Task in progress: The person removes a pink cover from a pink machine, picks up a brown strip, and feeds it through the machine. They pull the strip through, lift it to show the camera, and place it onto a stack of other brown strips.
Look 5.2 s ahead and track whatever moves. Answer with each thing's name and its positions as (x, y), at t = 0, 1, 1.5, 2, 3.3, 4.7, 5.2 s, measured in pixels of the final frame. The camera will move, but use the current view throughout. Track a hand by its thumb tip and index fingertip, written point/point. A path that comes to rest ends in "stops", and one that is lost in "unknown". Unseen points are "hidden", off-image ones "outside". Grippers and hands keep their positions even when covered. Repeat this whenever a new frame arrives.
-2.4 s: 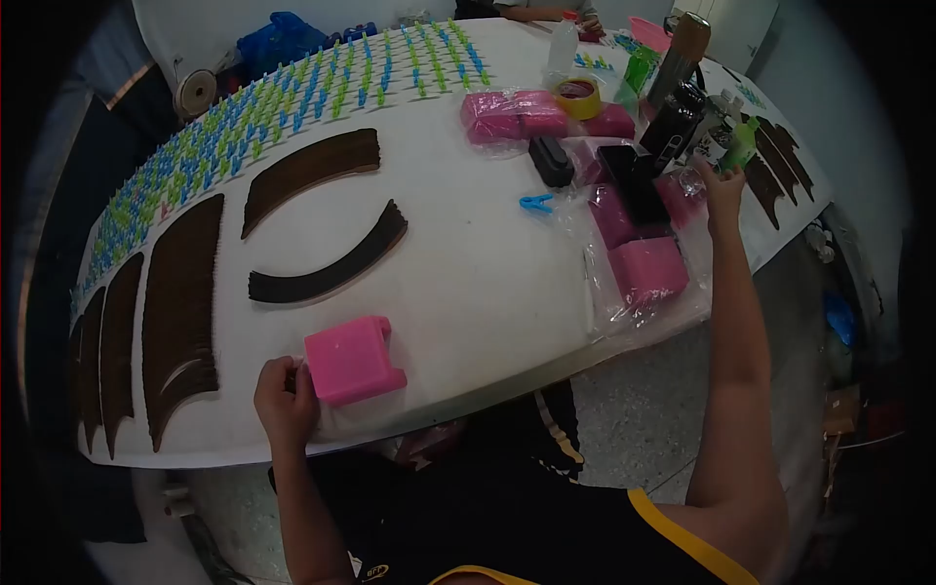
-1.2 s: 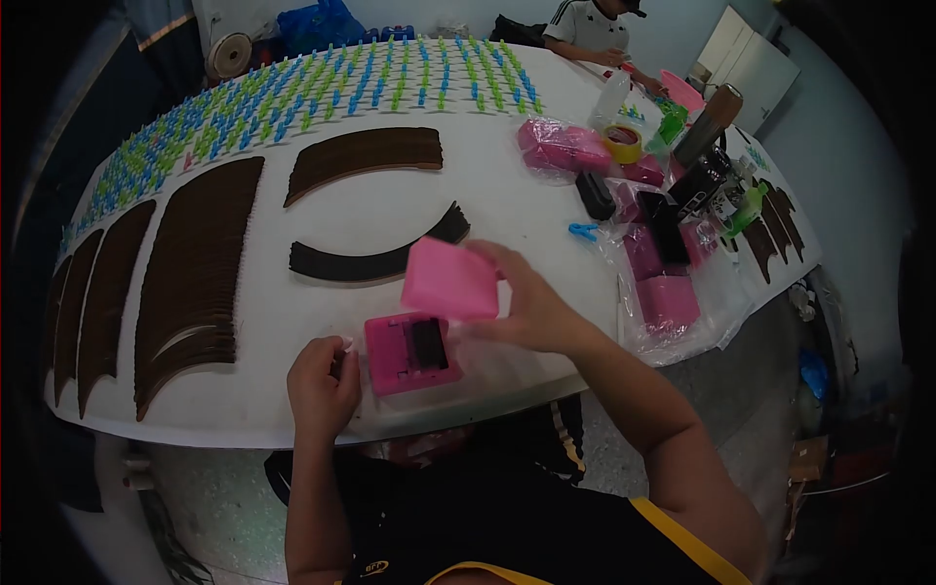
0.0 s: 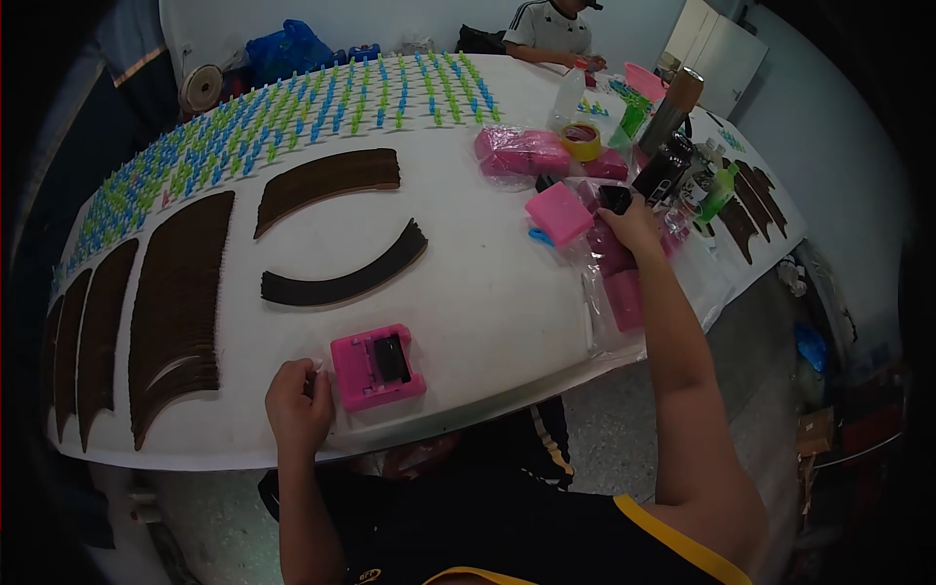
curved bundle of dark strips: (351, 284) (351, 284) (347, 285) (345, 290) (359, 313) (347, 337) (347, 337)
right hand: (600, 212)/(634, 197) (567, 205)/(596, 180) (394, 299)/(372, 260) (386, 297)/(373, 276) (431, 304)/(432, 295) (388, 351)/(376, 342) (388, 350)/(374, 342)

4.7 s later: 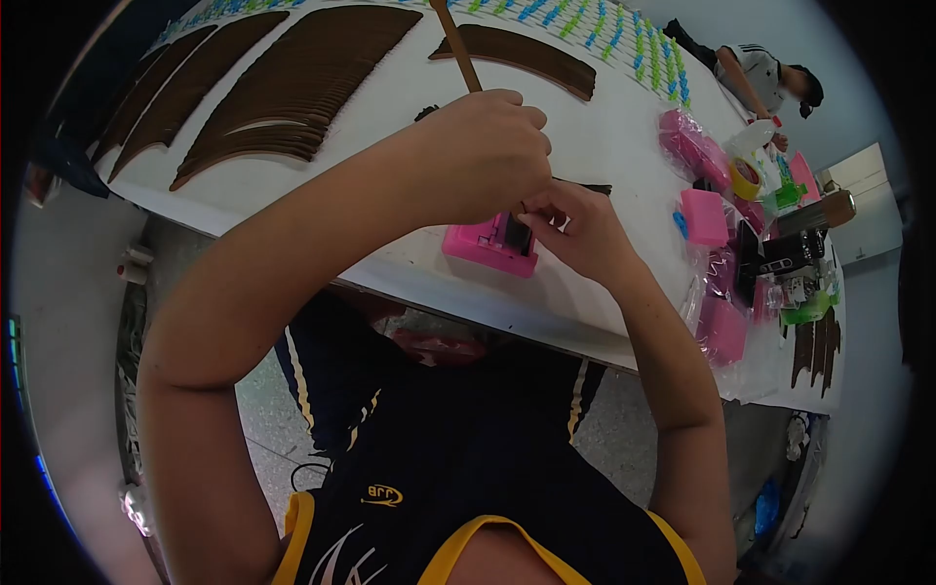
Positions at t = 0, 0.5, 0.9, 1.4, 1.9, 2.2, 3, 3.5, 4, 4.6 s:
thin brown strip: (465, 66) (456, 71) (401, 135) (411, 171) (546, 230) (589, 246) (611, 242) (684, 199) (611, 175) (605, 136)
left hand: (502, 180)/(501, 188) (491, 176)/(496, 186) (476, 198)/(489, 200) (488, 216)/(506, 215) (493, 219)/(512, 217) (494, 215)/(515, 215) (509, 217)/(528, 218) (558, 224)/(574, 212) (513, 139)/(523, 130) (485, 118)/(495, 109)
right hand: (529, 218)/(525, 203) (529, 217)/(522, 201) (547, 226)/(536, 212) (564, 237)/(549, 228) (630, 271)/(622, 261) (674, 293)/(671, 283) (699, 285)/(697, 274) (784, 209)/(777, 194) (734, 246)/(731, 241) (744, 221)/(723, 202)

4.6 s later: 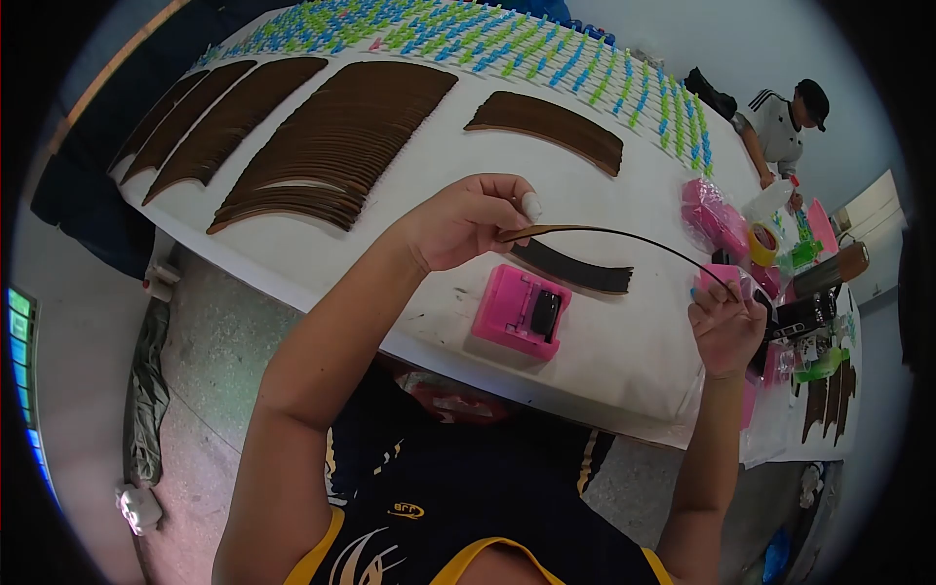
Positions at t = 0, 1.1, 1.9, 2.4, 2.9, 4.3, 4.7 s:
thin brown strip: (629, 234) (627, 251) (638, 330) (633, 330) (655, 322) (612, 187) (574, 153)
left hand: (519, 220)/(528, 211) (509, 229)/(517, 219) (543, 306)/(557, 298) (536, 306)/(548, 298) (556, 310)/(566, 305) (489, 178)/(497, 174) (489, 155)/(497, 146)
right hand: (754, 304)/(736, 288) (758, 310)/(751, 303) (721, 372)/(722, 366) (712, 369)/(714, 365) (752, 352)/(754, 345) (707, 265)/(715, 249) (658, 201)/(658, 197)

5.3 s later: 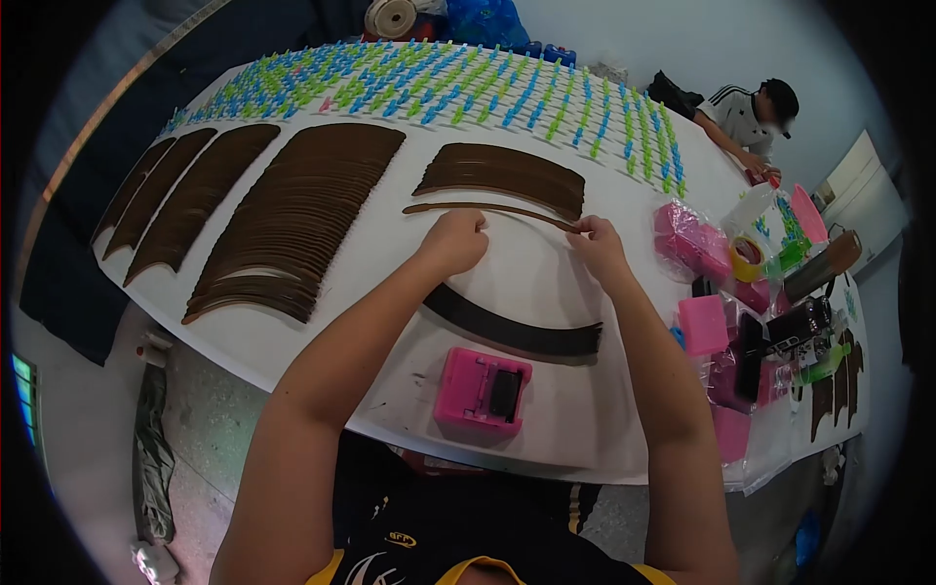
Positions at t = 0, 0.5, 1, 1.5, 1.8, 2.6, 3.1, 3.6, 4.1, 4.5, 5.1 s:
left hand: (477, 234)/(480, 227) (476, 243)/(473, 223) (482, 236)/(477, 212) (471, 234)/(468, 212) (411, 214)/(403, 189) (408, 209)/(405, 185) (465, 236)/(467, 218) (480, 231)/(472, 210) (479, 231)/(471, 209) (458, 234)/(440, 213) (453, 233)/(436, 211)
right hand: (567, 234)/(572, 229) (544, 270)/(556, 246) (532, 262)/(559, 233) (535, 258)/(562, 229) (535, 259)/(560, 231) (533, 251)/(560, 226) (532, 248)/(560, 223) (532, 249)/(561, 223) (532, 248)/(561, 223) (532, 249)/(561, 221) (545, 254)/(565, 232)

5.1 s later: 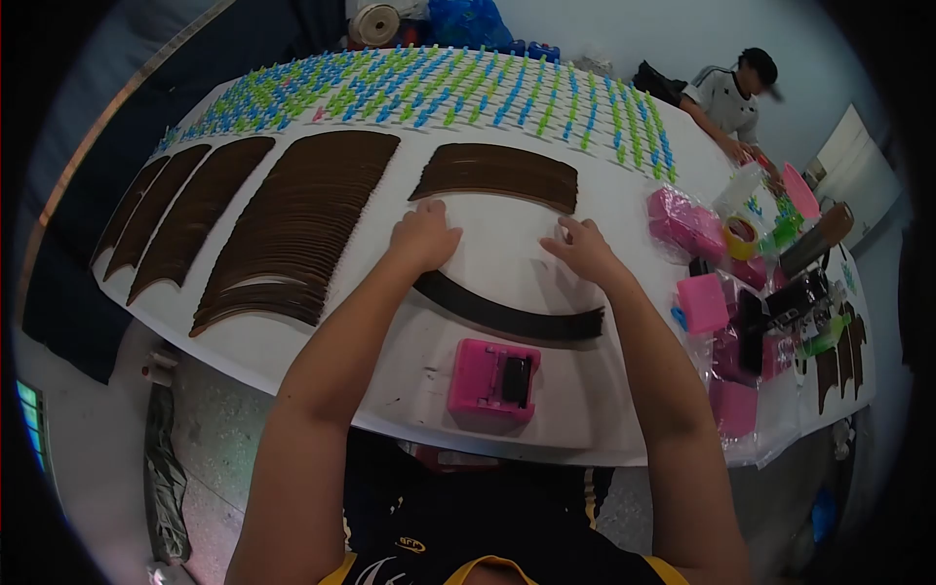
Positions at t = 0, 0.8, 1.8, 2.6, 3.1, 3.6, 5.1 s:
left hand: (453, 230)/(435, 210) (410, 419)/(417, 374) (407, 392)/(402, 366) (406, 397)/(403, 373) (400, 396)/(401, 372) (403, 396)/(400, 373) (404, 392)/(400, 383)
right hand: (543, 245)/(561, 223) (599, 382)/(604, 371) (611, 363)/(609, 358) (609, 366)/(608, 363) (609, 366)/(607, 364) (607, 370)/(605, 367) (614, 343)/(615, 342)

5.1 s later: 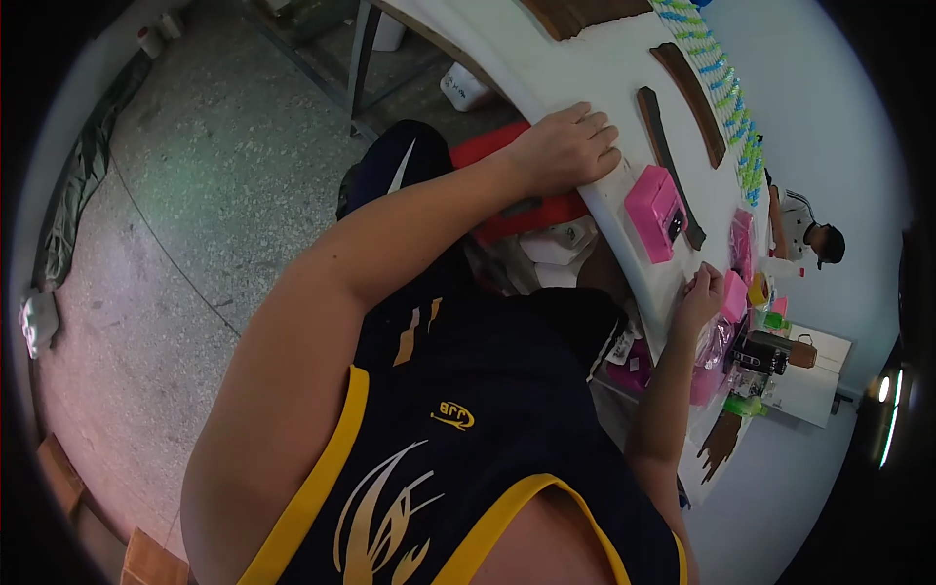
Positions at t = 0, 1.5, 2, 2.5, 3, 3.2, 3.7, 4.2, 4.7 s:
thin brown strip: hidden (718, 147) (726, 122) (738, 127) (725, 114) (683, 113) (658, 137) (683, 231) (693, 269)
left hand: (599, 162)/(602, 153) (727, 221)/(728, 215) (718, 200)/(714, 200) (713, 198)/(710, 201) (704, 188)/(702, 194) (687, 187)/(691, 197) (673, 208)/(682, 215) (672, 210)/(683, 219) (676, 213)/(685, 223)
right hand: (702, 265)/(700, 266) (730, 242)/(736, 244) (710, 235)/(715, 232) (690, 227)/(693, 217) (687, 228)/(693, 215) (689, 237)/(694, 222) (691, 253)/(691, 240) (700, 290)/(702, 280) (706, 339)/(710, 332)

